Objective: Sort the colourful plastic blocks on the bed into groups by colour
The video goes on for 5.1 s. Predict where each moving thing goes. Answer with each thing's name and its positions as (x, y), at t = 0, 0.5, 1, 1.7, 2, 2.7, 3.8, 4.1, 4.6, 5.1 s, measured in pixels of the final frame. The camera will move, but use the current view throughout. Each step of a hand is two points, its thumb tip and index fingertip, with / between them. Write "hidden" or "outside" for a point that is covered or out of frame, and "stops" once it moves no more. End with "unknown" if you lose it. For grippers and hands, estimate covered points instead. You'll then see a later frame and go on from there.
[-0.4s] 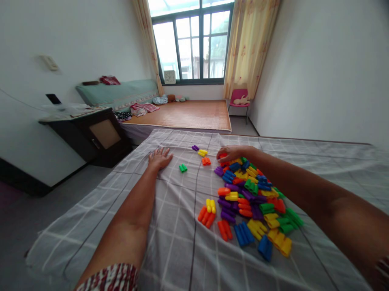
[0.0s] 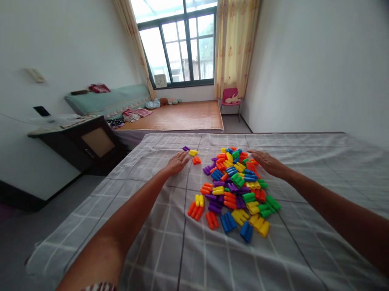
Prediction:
pile of colourful plastic blocks: (234, 188) (232, 186) (237, 186) (239, 182) (239, 182) (239, 182) (234, 172) (228, 172) (229, 174) (229, 177)
left hand: (189, 158)/(188, 152) (199, 146)/(198, 149) (216, 184)/(214, 169) (192, 162)/(189, 156) (196, 159)/(191, 153) (193, 159)/(188, 153) (252, 209)/(259, 202) (260, 206)/(263, 202) (263, 188)/(263, 184) (226, 156)/(228, 153)
right hand: (252, 155)/(244, 154) (260, 161)/(251, 160) (258, 158)/(251, 158) (283, 153)/(281, 149) (274, 152)/(275, 147) (279, 151)/(280, 146) (250, 177)/(247, 174) (251, 156)/(247, 154) (255, 165)/(252, 165) (250, 174)/(243, 162)

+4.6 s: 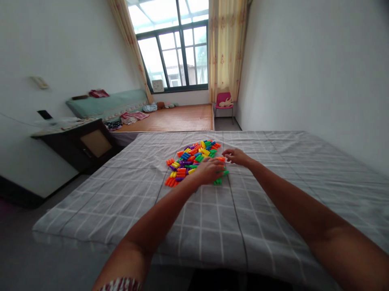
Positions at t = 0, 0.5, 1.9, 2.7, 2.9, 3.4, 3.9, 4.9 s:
orange plastic block: hidden hidden hidden (238, 149) (243, 149) hidden hidden (257, 153)
orange plastic block: hidden hidden hidden (242, 157) (245, 161) (245, 161) (247, 153) (254, 154)
left hand: (221, 172)/(223, 170) (196, 148)/(200, 147) (177, 157)/(180, 161) stops
right hand: (222, 157)/(221, 156) (217, 163)/(212, 154) (216, 155)/(216, 153) (242, 150)/(243, 150) (246, 148)/(246, 149) (242, 153)/(244, 156) (251, 151)/(251, 147) (251, 154)/(253, 148)

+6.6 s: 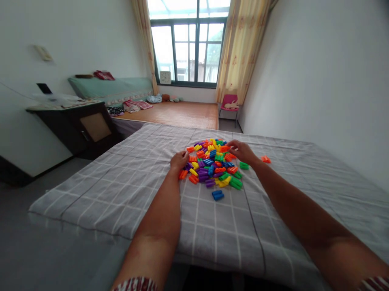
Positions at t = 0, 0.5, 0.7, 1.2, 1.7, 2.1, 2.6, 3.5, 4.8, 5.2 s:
orange plastic block: (225, 149) (257, 160) (251, 165) (255, 163) (258, 166) (258, 166) (258, 166) (258, 166) (262, 159) (262, 159)
right hand: (228, 151)/(227, 148) (263, 158)/(259, 156) (255, 161)/(255, 162) (259, 167)/(252, 162) (267, 162)/(265, 157) (266, 162)/(262, 158) (272, 161)/(269, 159) (259, 159)/(262, 160) (263, 162)/(259, 153) (263, 163)/(260, 154)

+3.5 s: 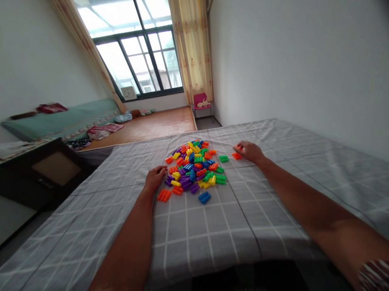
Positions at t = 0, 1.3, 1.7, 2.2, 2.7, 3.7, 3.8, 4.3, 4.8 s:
orange plastic block: (239, 148) (239, 145) (239, 146) (229, 138) stops
orange plastic block: (237, 156) (237, 148) (238, 148) (228, 140) (232, 141) stops
orange plastic block: hidden (201, 173) (201, 173) (201, 173) (201, 173) (201, 173) (201, 173) (202, 173) (208, 160)
right hand: (235, 150)/(238, 149) (239, 151)/(234, 143) (240, 152)/(236, 144) (229, 143)/(228, 136) (231, 144)/(230, 138) (217, 145)/(215, 143) (210, 154)/(208, 151) (202, 172)/(199, 168) (209, 156)/(210, 156)

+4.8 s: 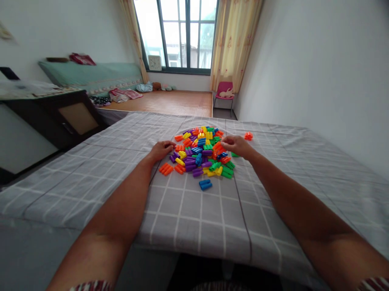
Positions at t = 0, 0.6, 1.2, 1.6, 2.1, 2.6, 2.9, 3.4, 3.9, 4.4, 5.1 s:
orange plastic block: (219, 149) (243, 151) (265, 141) (259, 142) (253, 144) (247, 141) stops
orange plastic block: hidden hidden hidden hidden hidden hidden hidden hidden (230, 138) (258, 142) (256, 143)
right hand: (222, 144)/(222, 145) (245, 149)/(243, 145) (264, 144)/(264, 140) (264, 145)/(263, 143) (256, 147)/(257, 146) (249, 144)/(251, 144) (249, 143)/(251, 142) (239, 139)/(237, 139) (236, 143)/(233, 138) (263, 146)/(259, 141) (263, 141)/(257, 137)

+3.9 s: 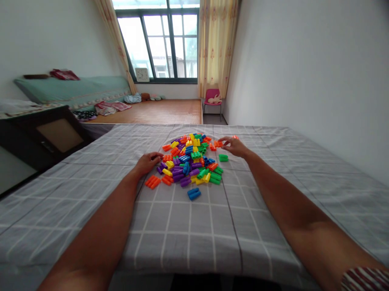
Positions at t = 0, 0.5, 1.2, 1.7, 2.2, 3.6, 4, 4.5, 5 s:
orange plastic block: (218, 144) (245, 145) stops
orange plastic block: (213, 148) (213, 148) (213, 148) (217, 149) (227, 150) (241, 142) stops
right hand: (224, 148)/(220, 143) (250, 148)/(246, 144) (250, 144)/(244, 141) (216, 151)/(213, 149) (229, 148)/(227, 146) (242, 138)/(240, 134) (201, 140)/(201, 137) (187, 155)/(185, 155) (206, 138)/(205, 136)

